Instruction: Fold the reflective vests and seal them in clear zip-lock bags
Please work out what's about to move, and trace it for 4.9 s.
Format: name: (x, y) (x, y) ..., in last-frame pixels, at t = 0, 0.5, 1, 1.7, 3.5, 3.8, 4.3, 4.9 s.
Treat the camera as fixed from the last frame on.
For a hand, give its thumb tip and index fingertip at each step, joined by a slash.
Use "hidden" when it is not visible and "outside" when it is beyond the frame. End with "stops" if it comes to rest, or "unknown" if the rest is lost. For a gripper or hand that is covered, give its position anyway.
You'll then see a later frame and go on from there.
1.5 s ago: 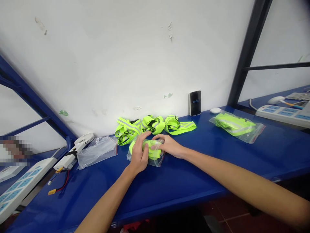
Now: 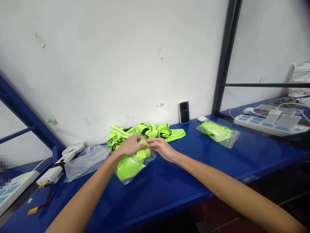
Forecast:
clear zip-lock bag with folded neon vest: (134, 162) (136, 164) (136, 166) (137, 167) (133, 173) (135, 172) (135, 172) (135, 174)
left hand: (148, 146)/(146, 145) (139, 140)/(134, 149) (139, 142)/(137, 152) (141, 142)/(143, 149) (139, 146)/(140, 152) (138, 145)/(139, 148) (139, 143)/(140, 146) (145, 150)/(138, 156)
right hand: (150, 146)/(144, 143) (147, 149)/(145, 143) (144, 151)/(142, 146) (144, 148)/(145, 146) (144, 152)/(145, 157) stops

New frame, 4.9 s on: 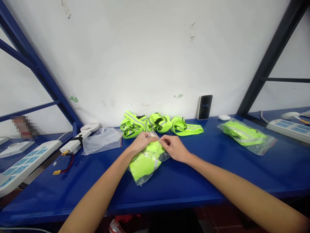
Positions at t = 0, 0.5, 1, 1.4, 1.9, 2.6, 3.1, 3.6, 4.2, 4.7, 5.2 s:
clear zip-lock bag with folded neon vest: (146, 161) (147, 161) (147, 161) (148, 161) (149, 162) (146, 155) (142, 166) (152, 181) (158, 185) (158, 188) (161, 186)
left hand: (159, 138)/(151, 143) (159, 138)/(155, 143) (160, 138)/(156, 142) (161, 138)/(159, 143) (160, 137)/(160, 142) (150, 128)/(151, 136) (152, 138)/(154, 137) (155, 152)/(152, 156) (157, 154)/(154, 158) (160, 156)/(156, 158) (160, 154)/(155, 157)
right hand: (160, 141)/(160, 146) (160, 141)/(159, 144) (161, 142)/(161, 145) (160, 142)/(161, 144) (161, 141)/(162, 145) (162, 140)/(166, 145) (160, 144)/(163, 149) (159, 151)/(162, 155) (158, 153)/(162, 156) stops

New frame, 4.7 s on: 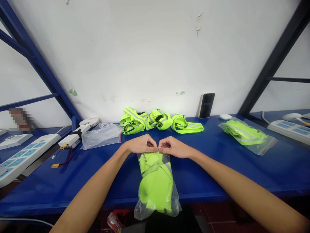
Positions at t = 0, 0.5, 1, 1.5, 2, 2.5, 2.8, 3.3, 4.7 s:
clear zip-lock bag with folded neon vest: (157, 184) (160, 182) (164, 181) (162, 175) (157, 175) (206, 152) (219, 138) (224, 138) (231, 138)
empty clear zip-lock bag: (101, 137) (101, 137) (101, 137) (101, 137) (101, 137) (96, 138) (97, 137) (89, 136) (125, 146)
neon reflective strap vest with black buckle: (160, 120) (160, 120) (160, 120) (160, 120) (160, 120) (160, 120) (160, 120) (160, 120) (156, 132)
left hand: (159, 152)/(156, 155) (160, 151)/(155, 154) (162, 151)/(158, 153) (160, 146)/(156, 149) (150, 128)/(153, 129) (117, 126)/(116, 122) (118, 131)/(117, 129) (111, 119)/(113, 117) (153, 129)/(154, 129)
right hand: (159, 152)/(161, 154) (159, 150)/(162, 152) (159, 149)/(167, 152) (158, 147)/(172, 147) (164, 149)/(174, 151) (226, 156)/(224, 157) (233, 142)/(224, 133) (223, 146)/(217, 132) (156, 133)/(159, 130)

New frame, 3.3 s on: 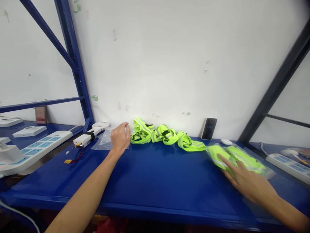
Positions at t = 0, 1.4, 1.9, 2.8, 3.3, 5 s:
clear zip-lock bag with folded neon vest: (225, 161) (236, 159) stops
empty clear zip-lock bag: (114, 137) (140, 165) stops
neon reflective strap vest with black buckle: (165, 135) (162, 144) (158, 144) (160, 140) (162, 143) (163, 139)
left hand: (128, 126)/(128, 124) (162, 141)/(162, 141) (152, 128)/(152, 130) (146, 129)/(146, 130) (155, 138)/(158, 129) (154, 135)/(149, 123)
right hand: (224, 168)/(219, 154) (163, 145)/(165, 143) (163, 147)/(163, 145) (174, 137)/(170, 137) (172, 138)/(169, 141) (168, 122)/(173, 120)

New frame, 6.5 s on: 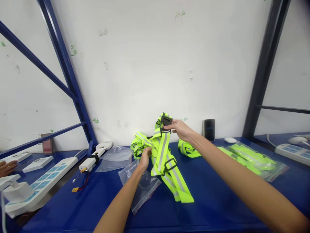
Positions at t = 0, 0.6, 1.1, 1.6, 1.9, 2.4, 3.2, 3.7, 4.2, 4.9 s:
neon reflective strap vest with black buckle: (164, 157) (173, 160) (166, 175) (161, 142) (167, 152) (163, 160) (173, 162) (178, 172) (170, 159) (165, 159)
left hand: (155, 148)/(157, 151) (170, 155)/(173, 154) (185, 175)/(188, 167) (165, 149)/(165, 141) (168, 151)/(173, 141) (155, 144)/(161, 144) (165, 159)/(170, 145) (156, 156)/(160, 153) (171, 157)/(172, 155) (163, 150)/(165, 148)
right hand: (164, 127)/(163, 123) (162, 133)/(164, 119) (163, 128)/(159, 124) (170, 149)/(166, 145) (170, 147)/(166, 149) (165, 168)/(157, 151) (169, 161)/(180, 158) (192, 188)/(188, 183) (173, 160)/(168, 148) (161, 136)/(161, 138)

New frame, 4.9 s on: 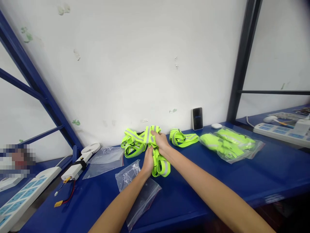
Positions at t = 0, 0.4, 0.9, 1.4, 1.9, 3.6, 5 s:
neon reflective strap vest with black buckle: (157, 154) (156, 153) (161, 153) (167, 144) (164, 138) (160, 157) (156, 166)
left hand: (154, 145)/(156, 143) (156, 146)/(158, 144) (168, 157)/(166, 151) (167, 153)/(168, 150) (161, 150)/(160, 147) unknown
right hand: (152, 132)/(151, 133) (148, 132)/(156, 127) (156, 134)/(159, 132) (170, 125)/(172, 123) (169, 120)/(173, 119) (156, 160)/(160, 152) (164, 172)/(159, 172)

